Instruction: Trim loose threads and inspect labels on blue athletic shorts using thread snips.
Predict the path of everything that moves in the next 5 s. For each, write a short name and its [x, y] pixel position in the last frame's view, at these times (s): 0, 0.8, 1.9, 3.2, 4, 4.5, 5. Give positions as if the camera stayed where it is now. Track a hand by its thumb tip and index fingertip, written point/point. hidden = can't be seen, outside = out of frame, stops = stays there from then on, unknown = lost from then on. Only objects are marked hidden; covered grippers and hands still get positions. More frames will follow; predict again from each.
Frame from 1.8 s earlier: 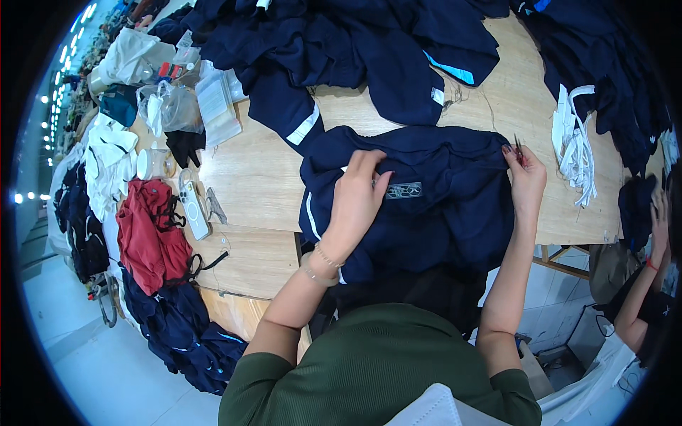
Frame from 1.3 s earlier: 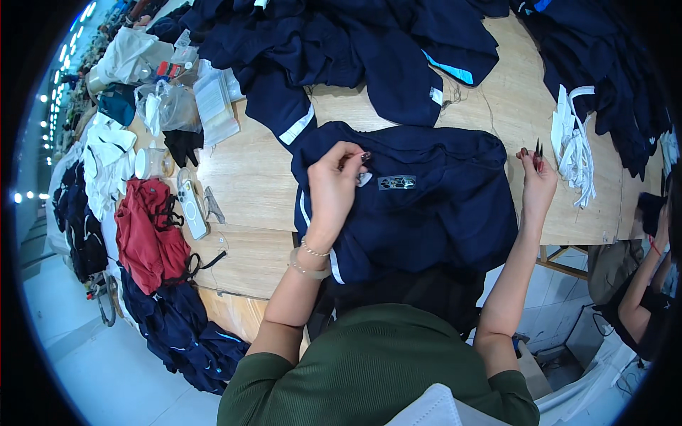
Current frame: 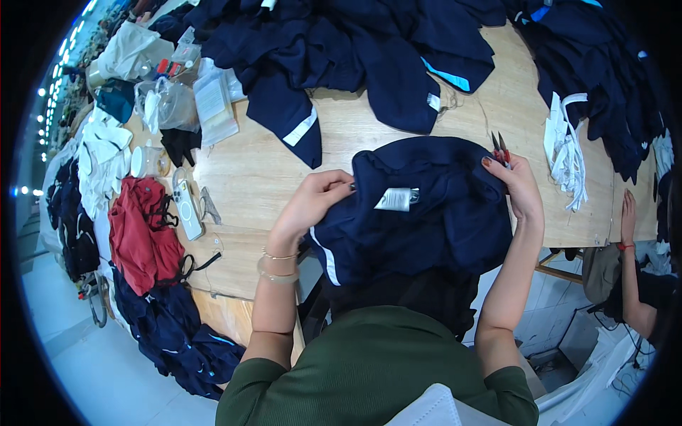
navy athletic shorts with white stripes: [416, 213] [409, 204] [404, 205] [418, 201] [415, 206] [430, 223] [432, 206]
red-handled thread snips: [501, 150] [572, 155] [540, 149] [536, 157] [517, 178] [457, 180] [464, 225]
left hand: [357, 195]/[355, 180] [241, 136]/[255, 122] [296, 132]/[303, 119] [301, 146]/[303, 119] [316, 168]/[300, 141] [415, 156]/[435, 171] [412, 160]/[433, 163]
right hand: [485, 160]/[484, 160] [561, 155]/[553, 145] [528, 149]/[522, 146] [527, 164]/[521, 155] [504, 188]/[521, 185] [462, 177]/[460, 165] [457, 206]/[459, 195]

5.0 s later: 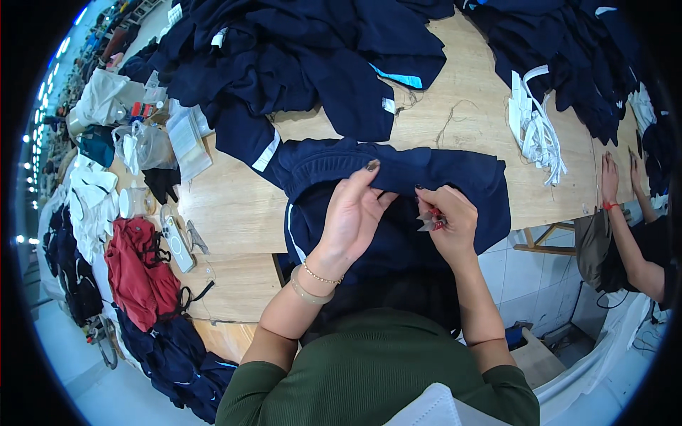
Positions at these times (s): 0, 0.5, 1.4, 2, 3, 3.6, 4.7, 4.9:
navy athletic shorts with white stripes: [400, 208] [396, 212] [393, 209] [394, 210] [391, 211] [366, 194] [360, 115] [389, 166]
red-handled thread snips: [433, 220] [439, 169] [426, 167] [416, 168] [407, 169] [492, 176] [589, 143] [603, 138]
left hand: [368, 168]/[389, 167] [374, 163]/[379, 159] [368, 166]/[380, 162] [368, 164]/[381, 162] [367, 163]/[377, 163] [395, 233]/[406, 209] [91, 209]/[84, 193] [176, 191]/[172, 171]
right hand: [424, 204]/[421, 193] [437, 182]/[449, 161] [424, 180]/[432, 158] [417, 179]/[423, 157] [410, 180]/[414, 156] [453, 165]/[444, 170] unknown

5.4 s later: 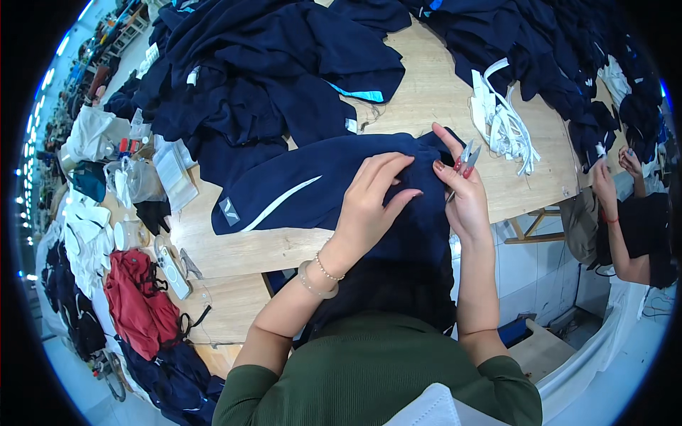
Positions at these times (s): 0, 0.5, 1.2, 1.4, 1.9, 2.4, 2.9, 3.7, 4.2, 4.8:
navy athletic shorts with white stripes: [405, 208] [393, 207] [395, 205] [396, 205] [366, 190] [366, 187] [378, 189] [358, 194] [356, 196] [355, 184]
red-handled thread snips: [467, 160] [466, 160] [425, 162] [424, 161] [492, 172] [454, 152] [456, 153] [376, 166] [366, 170] [406, 126]
left hand: [410, 192]/[408, 167] [389, 160]/[394, 156] [394, 151]/[399, 149] [394, 151]/[399, 150] [270, 143]/[280, 136] [355, 216]/[337, 166] [364, 195]/[365, 178] [340, 168]/[340, 170] [342, 169]/[342, 171] [388, 233]/[384, 207]
right hand: [437, 163]/[438, 128] [442, 159]/[437, 138] [429, 170]/[443, 161] [428, 167]/[440, 160] [460, 163]/[471, 160] [449, 154]/[453, 156] [447, 154]/[452, 151] [385, 171]/[391, 162] [375, 175]/[380, 164] [406, 122]/[401, 126]

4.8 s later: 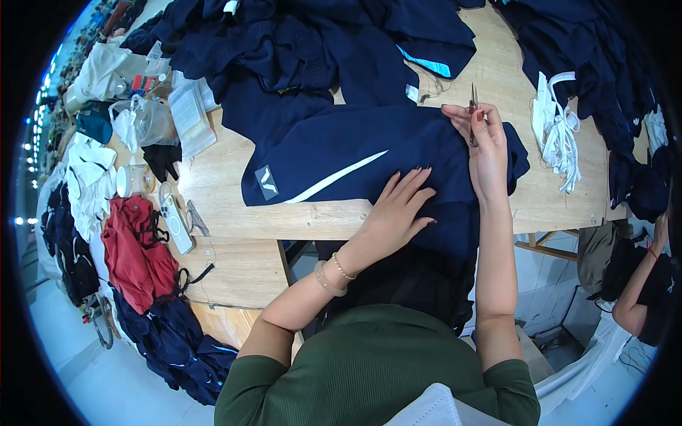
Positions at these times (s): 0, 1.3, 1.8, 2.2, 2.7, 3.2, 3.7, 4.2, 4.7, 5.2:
navy athletic shorts with white stripes: [405, 160] [406, 166] [405, 165] [400, 171] [397, 171] [396, 167] [404, 167] [386, 161] [406, 164] [421, 166]
red-handled thread snips: [473, 112] [473, 114] [464, 121] [409, 136] [404, 135] [535, 156] [531, 159] [580, 146] [474, 149] [515, 154]
left hand: [426, 219]/[429, 191] [380, 152]/[379, 145] [370, 139]/[370, 139] [372, 134]/[372, 134] [362, 131]/[366, 131] [237, 192]/[240, 192] [259, 175]/[258, 158] [182, 159]/[190, 151] [301, 105]/[318, 112] [349, 127]/[359, 126]
right hand: [475, 108]/[467, 110] [478, 113]/[465, 115] [456, 122]/[456, 119] [414, 141]/[420, 134] [408, 140]/[416, 131] [514, 136]/[517, 146] [514, 153]/[511, 163] [554, 136]/[557, 139] [446, 140]/[444, 106] [468, 140]/[472, 126]

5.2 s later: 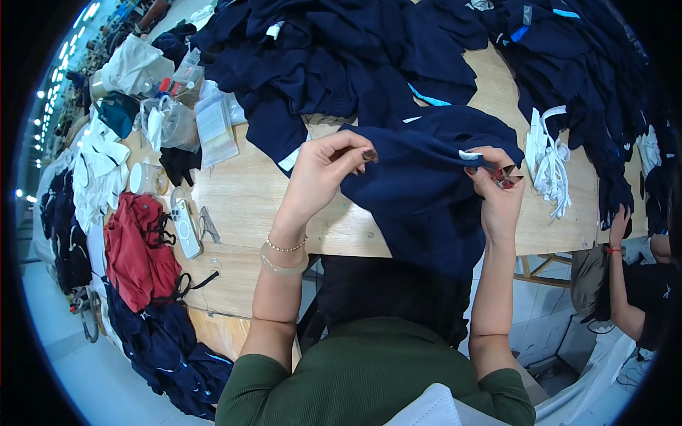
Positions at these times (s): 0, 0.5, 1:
red-handled thread snips: [505, 177] [531, 199] [543, 190]
left hand: [367, 151]/[375, 151] [302, 118]/[288, 102] [333, 142]/[329, 116]
right hand: [466, 166]/[470, 154] [499, 191]/[504, 183] [516, 178]/[518, 177]

